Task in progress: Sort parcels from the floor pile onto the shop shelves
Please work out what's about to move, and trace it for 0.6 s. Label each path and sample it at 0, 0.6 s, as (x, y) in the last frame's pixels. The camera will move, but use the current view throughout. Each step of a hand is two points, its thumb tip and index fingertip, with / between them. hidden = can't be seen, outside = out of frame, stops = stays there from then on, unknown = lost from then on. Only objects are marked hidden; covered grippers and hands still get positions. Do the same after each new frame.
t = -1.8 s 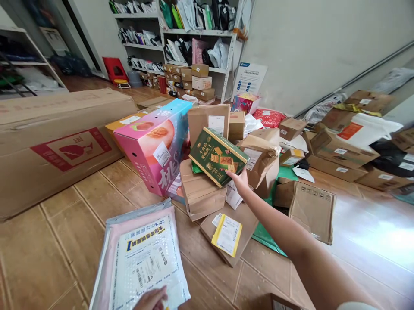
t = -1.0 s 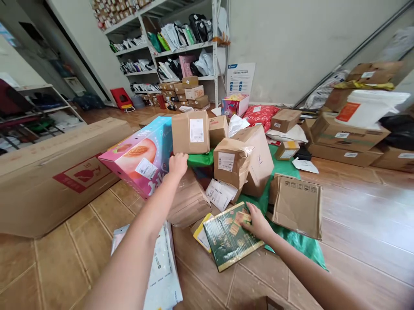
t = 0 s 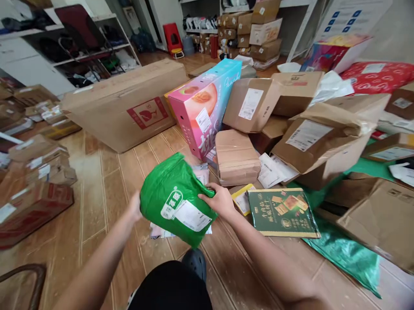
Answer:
green plastic mailer bag: (177, 201) (186, 200)
left hand: (148, 198)/(155, 197) (182, 219)/(179, 231)
right hand: (200, 195)/(204, 189) (195, 210)/(211, 200)

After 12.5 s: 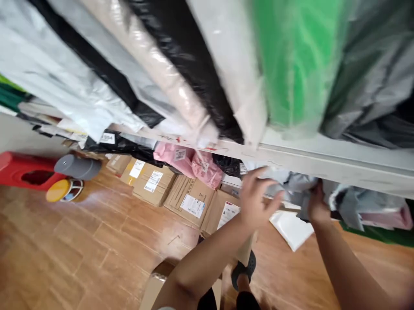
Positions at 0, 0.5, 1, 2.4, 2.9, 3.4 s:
pink plastic parcel: (173, 156) (169, 151) (170, 152) (164, 148) (158, 149) (158, 149)
black plastic parcel: (228, 164) (228, 164) (223, 162) (204, 157) (212, 158) (221, 162)
left hand: (278, 188)/(270, 182) (182, 156)/(163, 151) (179, 159)/(170, 154) (167, 155)/(155, 149) (195, 168)/(184, 156) (208, 152)/(211, 150)

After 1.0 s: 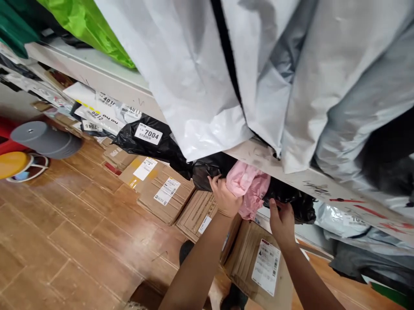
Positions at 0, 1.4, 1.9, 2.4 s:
pink plastic parcel: (242, 179) (227, 169) stops
black plastic parcel: (291, 202) (274, 192) (290, 199) (282, 199)
left hand: (241, 187)/(230, 178) (222, 176)/(210, 165) (271, 209)/(264, 191) (273, 185)/(271, 180)
right hand: (274, 204)/(273, 202) (234, 174)/(234, 171) (281, 216)/(306, 216) (296, 209)/(292, 202)

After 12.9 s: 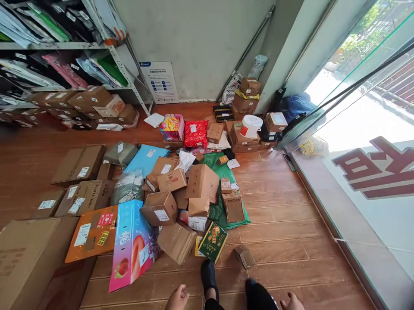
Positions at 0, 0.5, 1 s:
left hand: (187, 296)/(191, 290) (224, 227)/(224, 226) (288, 179)/(280, 179)
right hand: (277, 298)/(280, 296) (303, 207)/(303, 210) unknown

